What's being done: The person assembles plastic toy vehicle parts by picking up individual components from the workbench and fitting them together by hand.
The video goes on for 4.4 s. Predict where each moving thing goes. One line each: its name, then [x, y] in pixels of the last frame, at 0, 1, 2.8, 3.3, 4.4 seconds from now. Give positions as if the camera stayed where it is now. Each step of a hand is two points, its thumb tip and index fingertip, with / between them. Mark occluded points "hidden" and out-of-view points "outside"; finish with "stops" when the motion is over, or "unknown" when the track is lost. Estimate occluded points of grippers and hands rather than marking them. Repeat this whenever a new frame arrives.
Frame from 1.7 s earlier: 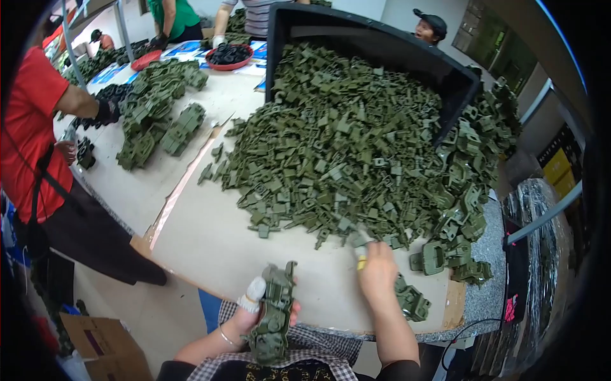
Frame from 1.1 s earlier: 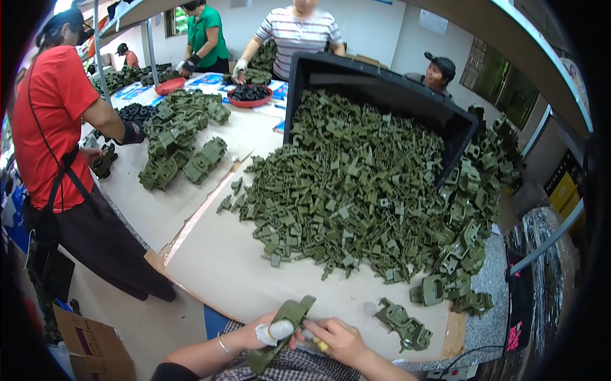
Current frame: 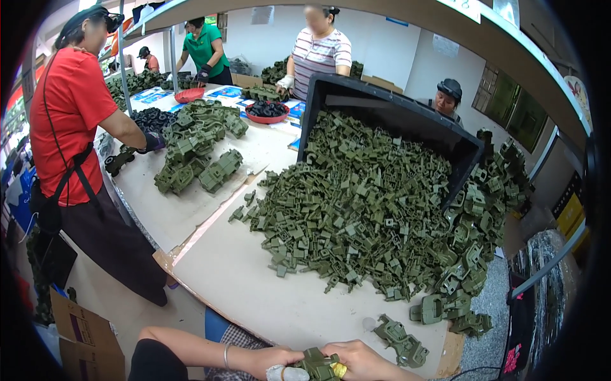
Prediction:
green toy vehicle body half: [315, 367] [282, 296] [318, 328] [298, 311] [275, 306]
green toy vehicle body half: [401, 341] [401, 341] [401, 341] [401, 341] [302, 300]
small green plastic axle piece: [329, 360] [310, 283] hidden [322, 292] hidden
small green plastic axle piece: hidden [357, 272] hidden [306, 348] hidden
left hand: [299, 377]/[304, 364] [251, 303]/[277, 311] [326, 349]/[327, 315] [289, 324]/[303, 297] [275, 305]/[287, 292]
right hand: [328, 364]/[318, 352] [363, 288]/[368, 274] [293, 313]/[287, 302] [327, 357]/[326, 343] [309, 325]/[327, 298]

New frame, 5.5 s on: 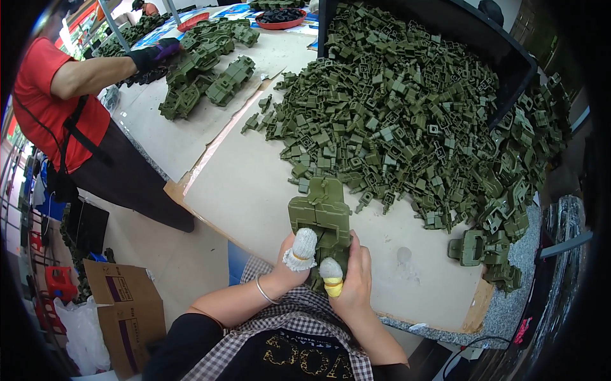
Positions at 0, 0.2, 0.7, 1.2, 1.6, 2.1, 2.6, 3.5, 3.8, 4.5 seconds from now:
green toy vehicle body half: [307, 229] [305, 221] [287, 233] [338, 257] [332, 253] [328, 244] [321, 238] [283, 224] [215, 80] [223, 71]
green toy vehicle body half: [331, 229] [327, 221] [297, 225] [346, 245] [347, 245] [329, 231] [324, 227] [290, 211] [225, 77] [231, 72]
left hand: [323, 242]/[327, 220] [322, 240]/[323, 216] [290, 233]/[304, 202] [331, 248]/[345, 222] [329, 249]/[339, 237] [282, 229]/[303, 201] [297, 239]/[303, 213] [274, 219]/[276, 189] [191, 104]/[186, 94] [254, 178]/[250, 150]
right hand: [320, 268]/[354, 232] [320, 261]/[354, 227] [339, 273]/[354, 239] [348, 272]/[354, 227] [345, 271]/[354, 229] [360, 256]/[363, 222] [314, 243]/[316, 204] [324, 256]/[338, 207] [405, 261]/[427, 235] [449, 262]/[472, 250]

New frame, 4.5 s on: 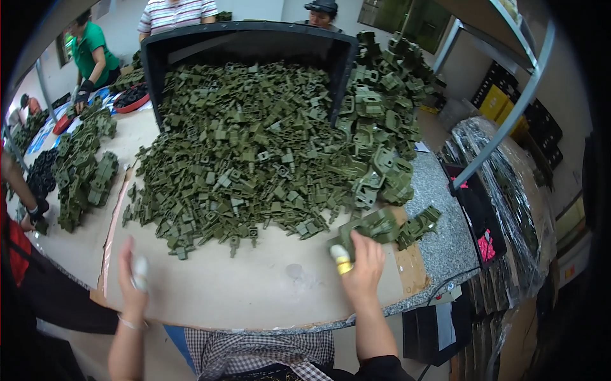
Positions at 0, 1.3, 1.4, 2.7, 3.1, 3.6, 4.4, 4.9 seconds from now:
green toy vehicle body half: [368, 234] [211, 322] [210, 323] [210, 317] [221, 332] [253, 347] [234, 324] [203, 277]
green toy vehicle body half: [368, 225] [223, 312] [221, 313] [292, 270] stops
small green plastic axle piece: hidden hidden hidden [251, 292] [246, 313] [265, 323] [245, 304] [226, 263]
left hand: [141, 263]/[129, 241] [192, 304]/[206, 293] [205, 312]/[210, 294] [193, 294]/[227, 294] [240, 335]/[223, 291] [255, 349]/[257, 324] [232, 333]/[239, 322] [175, 309]/[204, 308]
right hand: [339, 253]/[354, 232] [218, 325]/[215, 279] [222, 325]/[217, 280] [280, 296]/[272, 284] [259, 320]/[252, 312] [269, 333]/[260, 325] [245, 320]/[244, 308] [323, 268]/[317, 248]

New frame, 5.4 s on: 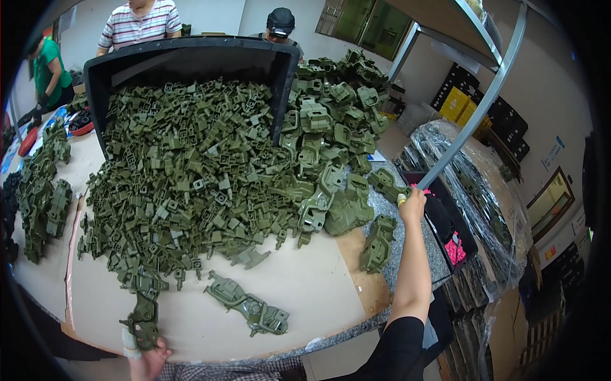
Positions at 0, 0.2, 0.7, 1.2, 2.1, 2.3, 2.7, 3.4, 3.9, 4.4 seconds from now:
green toy vehicle body half: [146, 307] [143, 308] [140, 307] [143, 306] [149, 293] [206, 330] [221, 330] [182, 319] [143, 324] [145, 333]
green toy vehicle body half: [247, 305] [247, 305] [247, 305] [247, 305] [247, 305] [247, 305] [247, 305] [247, 305] [258, 292] [159, 322]
small green plastic axle piece: [162, 284] [160, 286] [156, 286] [150, 276] hidden hidden hidden hidden [140, 293] hidden
small green plastic axle piece: hidden hidden hidden hidden [171, 333] [194, 345] [232, 360] [200, 354] [178, 348] hidden
green toy vehicle body shell: [388, 185] [381, 181] [359, 172] [342, 190] hidden hidden hidden hidden hidden hidden
left hand: [126, 330]/[147, 329] [128, 332]/[147, 329] [123, 335]/[145, 330] [129, 333]/[157, 327] [168, 348]/[159, 325] [188, 368]/[172, 337] [194, 367]/[172, 328] [153, 332]/[163, 315] [127, 338]/[149, 310] [133, 341]/[147, 305]
right hand: [403, 197]/[415, 187] [393, 194]/[399, 182] [371, 189]/[373, 181] [242, 283]/[235, 263] [189, 344]/[179, 334] [200, 354]/[190, 340] [200, 353]/[194, 334] [204, 356]/[196, 343] [267, 322]/[281, 291] [185, 364]/[191, 322]

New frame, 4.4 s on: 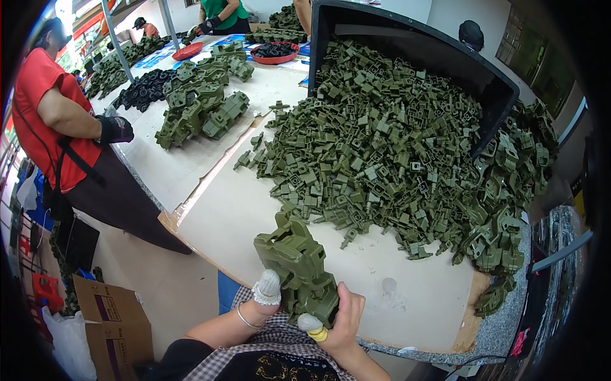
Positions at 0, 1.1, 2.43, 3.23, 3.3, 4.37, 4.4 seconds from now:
green toy vehicle body half: [284, 271] [292, 261] [307, 259] [291, 263] [290, 268] [327, 271] [327, 271]
green toy vehicle body half: [307, 269] [315, 260] [330, 258] [304, 254] [300, 259] [340, 262] [341, 261]
left hand: [273, 276]/[299, 247] [303, 270]/[309, 257] [315, 271]/[311, 246] [313, 277]/[316, 252] [305, 274]/[314, 250] [328, 268]/[334, 252] [328, 267]/[335, 252]
right hand: [301, 316]/[345, 283] [307, 304]/[333, 273] [317, 305]/[344, 270] [316, 305]/[340, 265] [317, 305]/[345, 265] [338, 282]/[346, 245] [338, 282]/[346, 245]

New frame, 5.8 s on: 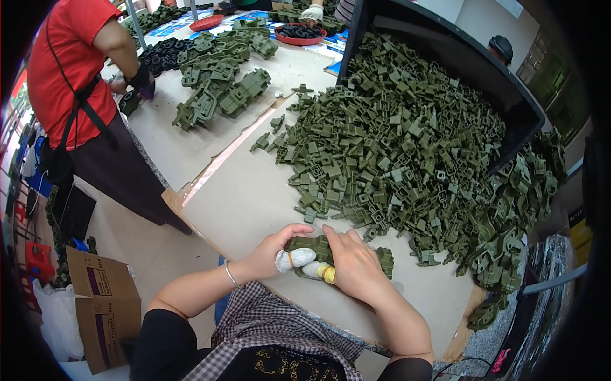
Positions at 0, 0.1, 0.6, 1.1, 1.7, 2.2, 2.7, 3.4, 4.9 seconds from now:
green toy vehicle body half: [334, 263] [335, 264] [264, 140] [224, 104] [230, 109] stops
green toy vehicle body half: [336, 253] [337, 253] [272, 134] [233, 106] [238, 111] stops
green toy vehicle body half: hidden hidden hidden [487, 256] [478, 254] [335, 314] [303, 289] [304, 306] hidden
green toy vehicle body half: hidden hidden hidden [492, 263] [486, 259] [352, 313] [429, 322] [387, 312] hidden
left hand: [308, 258]/[313, 234] [310, 260]/[316, 236] [225, 163]/[224, 142] [209, 119]/[205, 109] [257, 196]/[254, 166] [346, 323]/[348, 284] [267, 256]/[299, 254] [296, 268]/[325, 289] [343, 336]/[347, 326]
right hand: [319, 271]/[329, 229] [319, 271]/[328, 230] [375, 292]/[406, 259] [459, 274]/[491, 267] [475, 301]/[485, 277] [332, 323]/[370, 283] [395, 321]/[422, 291] [431, 278]/[436, 269] [368, 327]/[365, 315]

